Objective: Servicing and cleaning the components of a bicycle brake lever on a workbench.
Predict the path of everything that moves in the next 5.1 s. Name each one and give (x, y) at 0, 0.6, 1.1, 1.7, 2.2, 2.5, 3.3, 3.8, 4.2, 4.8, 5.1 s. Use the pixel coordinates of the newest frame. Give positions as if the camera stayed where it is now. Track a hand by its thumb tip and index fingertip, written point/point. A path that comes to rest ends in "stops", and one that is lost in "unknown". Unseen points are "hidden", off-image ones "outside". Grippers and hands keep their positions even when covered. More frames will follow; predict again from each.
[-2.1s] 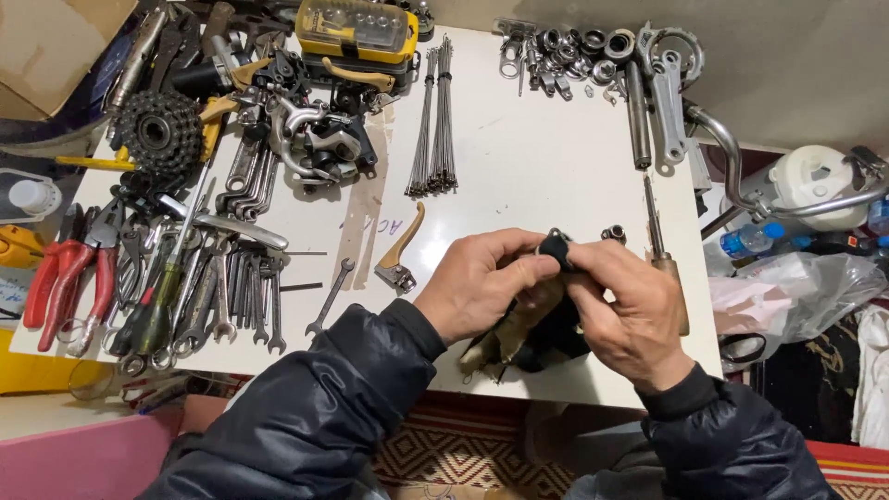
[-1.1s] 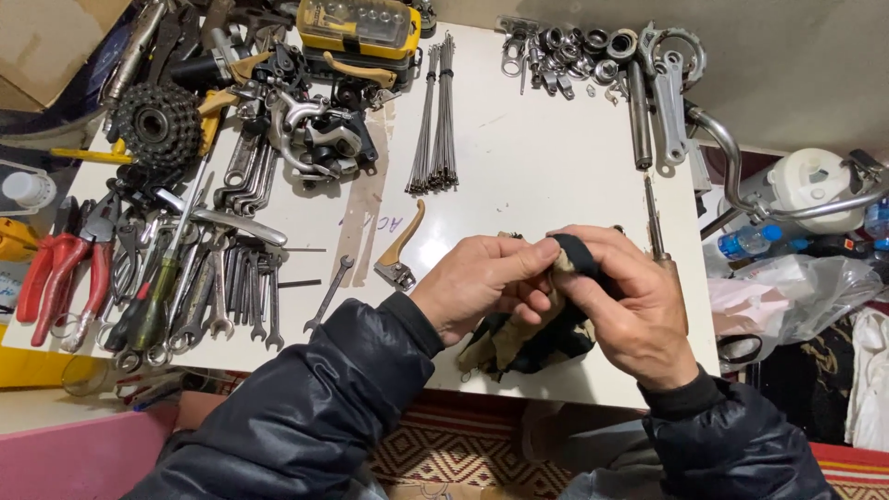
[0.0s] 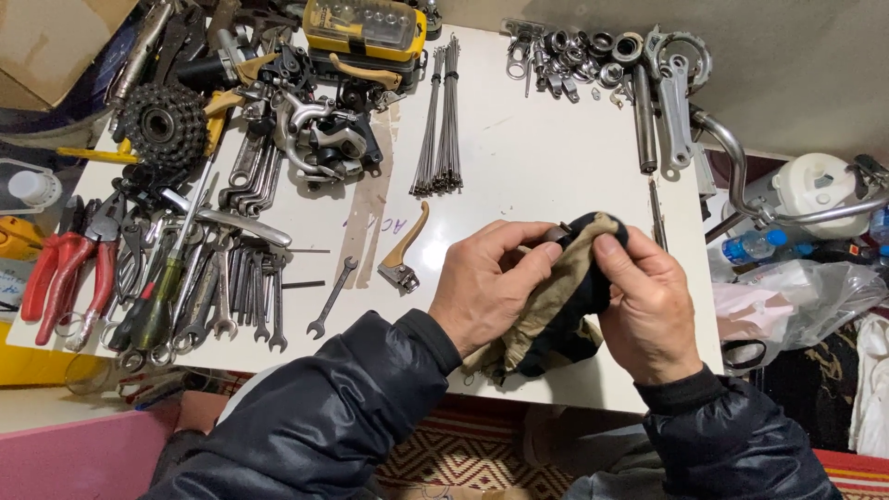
tan and black striped rag: (558, 299) (560, 307) (561, 313) (561, 306) (560, 305) (561, 312) (545, 321) (546, 317) (551, 312) (553, 305) (550, 314)
small metal clamp band: (556, 236) hidden hidden (567, 274) (568, 269) (573, 271) hidden hidden (572, 257) (572, 246) (569, 254)
left hand: (554, 248)/(551, 229) (552, 261)/(555, 247) (556, 268)/(558, 262) (555, 272)/(554, 265) (560, 274)/(556, 261) (557, 277)/(560, 269) (543, 264)/(550, 253) (549, 264)/(556, 252) (551, 266)/(558, 254) (550, 255)/(555, 242) (551, 254)/(559, 248)
right hand: (607, 239)/(589, 235) (578, 266)/(569, 255) (587, 273)/(579, 266) (581, 273)/(571, 263) (573, 262)/(567, 250) (582, 251)/(582, 242) (561, 256)/(557, 224) (566, 235)/(554, 220) (588, 228)/(570, 217) (609, 225)/(587, 218) (588, 232)/(576, 212)

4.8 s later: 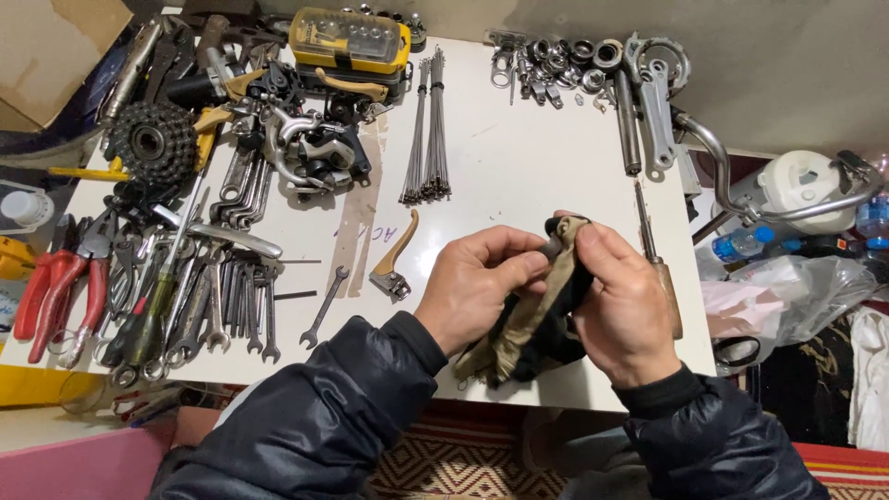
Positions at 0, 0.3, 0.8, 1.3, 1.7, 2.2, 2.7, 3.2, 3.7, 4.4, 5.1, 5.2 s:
tan and black striped rag: (542, 308) (537, 317) (539, 316) (611, 303) (588, 306) (595, 312) (578, 307) (574, 308) (561, 326) (562, 329) (569, 322) (568, 322)
small metal clamp band: (550, 250) (548, 258) (541, 252) (500, 228) (500, 231) (510, 230) stops
small dark bolt: (444, 277) (444, 277) (444, 277) (444, 277) (444, 277) (444, 277) (433, 275) (468, 279) (523, 284) hidden hidden hidden
left hand: (536, 260)/(542, 247) (537, 259)/(546, 253) (527, 253)/(536, 244) (488, 237)/(490, 231) (481, 237)/(481, 235) (468, 234)/(471, 227) (419, 275)/(426, 270) (427, 270)/(428, 276) (505, 287)/(507, 274) (527, 290)/(534, 297) (535, 280)/(538, 278) (530, 280)/(537, 278)
right hand: (592, 228)/(571, 223) (570, 236)/(559, 217) (583, 231)/(569, 214) (696, 218)/(704, 196) (649, 234)/(654, 209) (649, 246)/(654, 213) (616, 243)/(617, 220) (602, 247)/(601, 227) (556, 287)/(536, 258) (552, 297)/(544, 277) (560, 281)/(551, 261) (560, 283)/(552, 263)

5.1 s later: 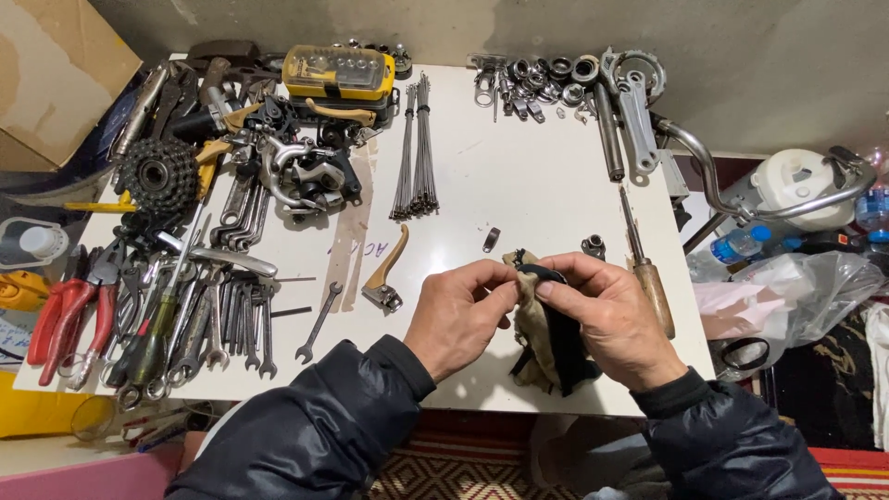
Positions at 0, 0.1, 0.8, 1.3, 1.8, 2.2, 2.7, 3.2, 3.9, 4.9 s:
tan and black striped rag: (549, 326) (548, 326) (549, 331) (534, 336) (542, 335) (538, 342) (542, 340) (547, 339) (548, 344) (533, 350)
left hand: (514, 288)/(519, 285) (510, 288)/(518, 286) (488, 268)/(489, 277) (499, 281)/(505, 295) (507, 286)/(512, 300) (508, 290)/(512, 308) (514, 290)/(508, 301) (528, 290)/(520, 298) (523, 290)/(519, 303) (512, 301)/(515, 324)
right hand: (537, 286)/(529, 268) (538, 288)/(530, 270) (546, 288)/(537, 291) (522, 293)/(515, 306) (525, 294)/(518, 287) (527, 308)/(519, 298) (530, 304)/(527, 295) (545, 298)/(539, 290) (541, 303)/(540, 299) (528, 311)/(522, 303)

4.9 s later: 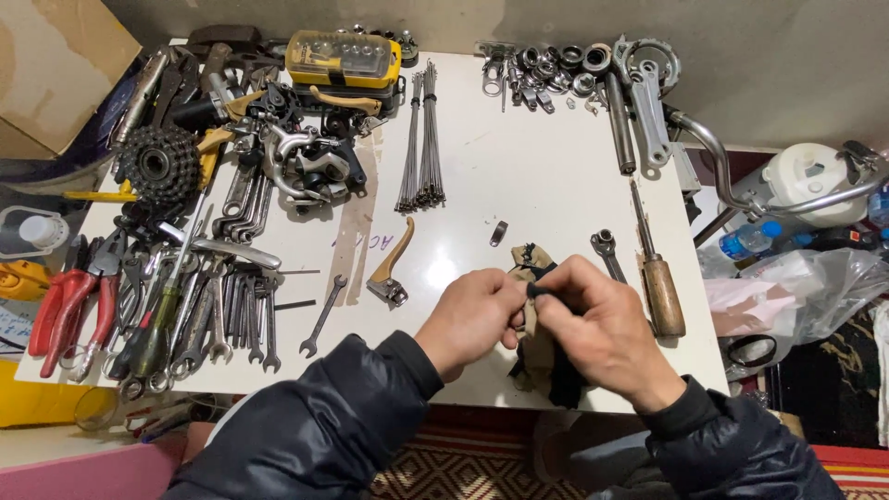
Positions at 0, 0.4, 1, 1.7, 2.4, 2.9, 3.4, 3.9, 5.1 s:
tan and black striped rag: (542, 340) (555, 336) (561, 334) (552, 338) (554, 334) (538, 332) (558, 326) stops
left hand: (521, 291)/(523, 314) (529, 285)/(530, 290) (529, 294)/(529, 303) (534, 288)/(530, 294) (525, 290)/(527, 303) (523, 299)/(524, 311) (522, 272)/(521, 298) (521, 273)/(526, 289) (536, 280)/(541, 291)
right hand: (538, 302)/(531, 293) (545, 295)/(544, 286) (562, 298)/(558, 289) (556, 303)/(550, 290) (551, 301)/(546, 297) (543, 308)/(539, 295) (570, 265)/(569, 256) (559, 276)/(554, 269) (558, 270)/(550, 261)

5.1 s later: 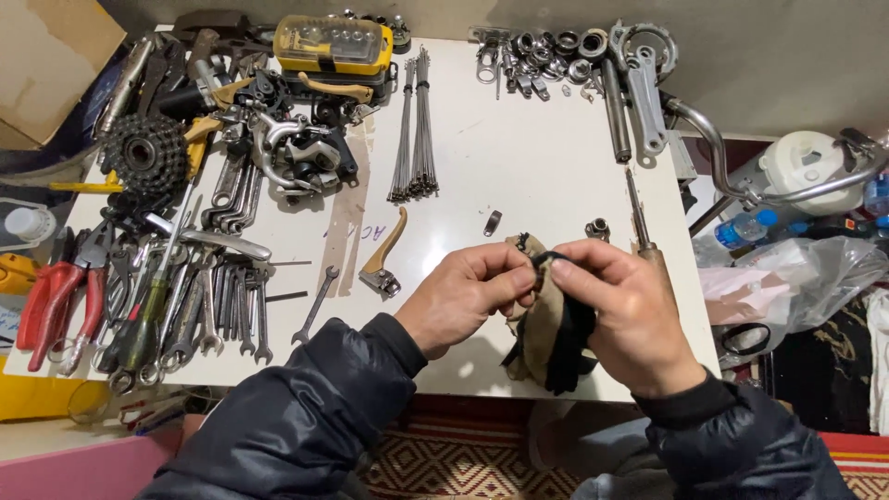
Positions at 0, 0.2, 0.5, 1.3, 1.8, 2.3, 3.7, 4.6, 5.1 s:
tan and black striped rag: (551, 319) (555, 316) (547, 320) (544, 326) (551, 327) (543, 319) (539, 320) (535, 327) (540, 320)
left hand: (532, 272)/(537, 283) (534, 262)/(539, 272) (529, 253)/(536, 266) (541, 266)/(534, 270) (545, 277)/(541, 266) (529, 264)/(527, 257) (534, 261)/(538, 278) (523, 286)/(523, 295) (517, 268)/(517, 281)
right hand: (555, 262)/(546, 253) (572, 251)/(562, 243) (542, 270)/(537, 241) (538, 291)/(541, 268) (542, 292)/(547, 269) (554, 266)/(538, 249) (553, 271)/(550, 265) (547, 299)/(539, 284) (556, 272)/(550, 258)

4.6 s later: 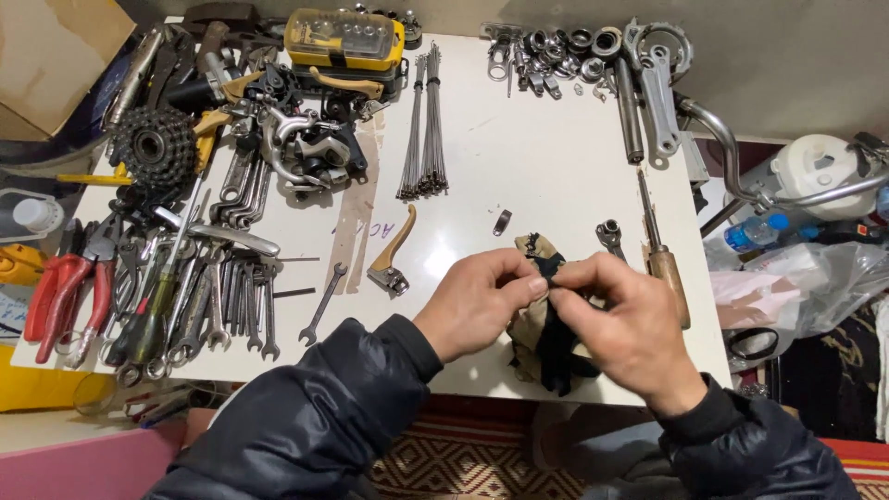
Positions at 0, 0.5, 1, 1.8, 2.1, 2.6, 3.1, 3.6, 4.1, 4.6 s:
small dark bolt: (550, 282) (540, 267) hidden hidden hidden hidden hidden hidden hidden hidden
left hand: (536, 284)/(535, 294) (530, 266)/(528, 280) (544, 274)/(544, 284) (536, 292)/(533, 290) (541, 275)/(533, 307) (531, 262)/(530, 294) (542, 283)/(537, 292) (542, 274)/(545, 303) (544, 270)/(535, 299) (533, 281)/(542, 306)
right hand: (560, 298)/(552, 283) (570, 271)/(564, 257) (557, 284)/(556, 277) (566, 289)/(565, 283) (565, 298)/(562, 286) (555, 292)/(546, 266) (558, 286)/(545, 283) (562, 279)/(555, 278) (557, 281)/(549, 286) (553, 287)/(547, 288)

